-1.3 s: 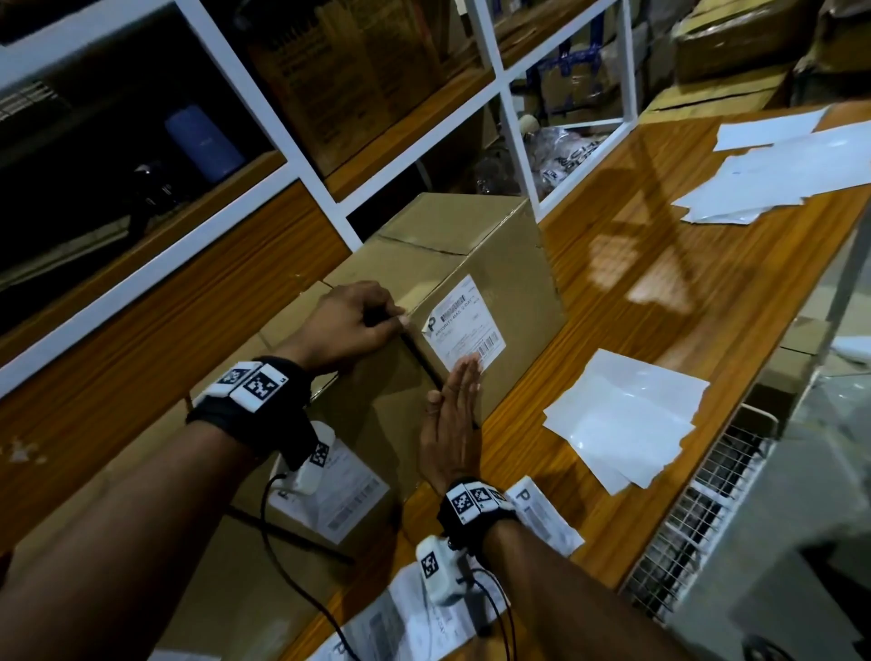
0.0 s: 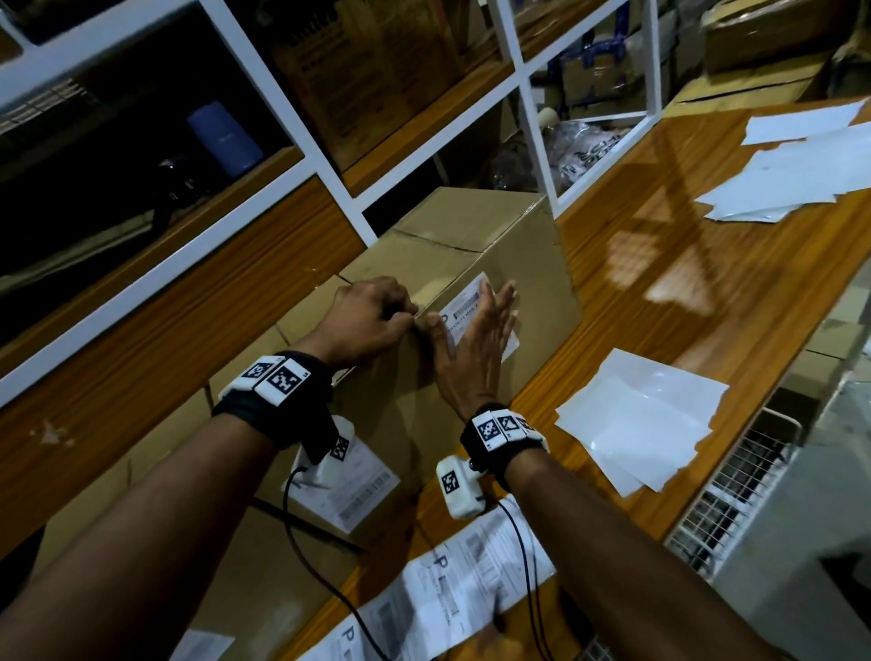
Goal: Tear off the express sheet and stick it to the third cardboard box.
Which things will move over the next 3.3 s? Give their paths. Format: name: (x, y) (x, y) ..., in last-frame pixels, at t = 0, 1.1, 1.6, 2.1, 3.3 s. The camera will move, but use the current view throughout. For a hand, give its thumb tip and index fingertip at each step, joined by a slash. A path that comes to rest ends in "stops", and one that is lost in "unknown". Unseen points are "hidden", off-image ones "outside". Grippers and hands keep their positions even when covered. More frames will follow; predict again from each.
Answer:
left hand: (409, 311)/(411, 316) (410, 303)/(408, 311) (411, 304)/(407, 311) (427, 310)/(410, 316) (420, 321)/(412, 324)
right hand: (428, 315)/(483, 282) (444, 327)/(501, 324) (479, 375)/(517, 374) (486, 338)/(522, 320) (447, 424)/(461, 404)

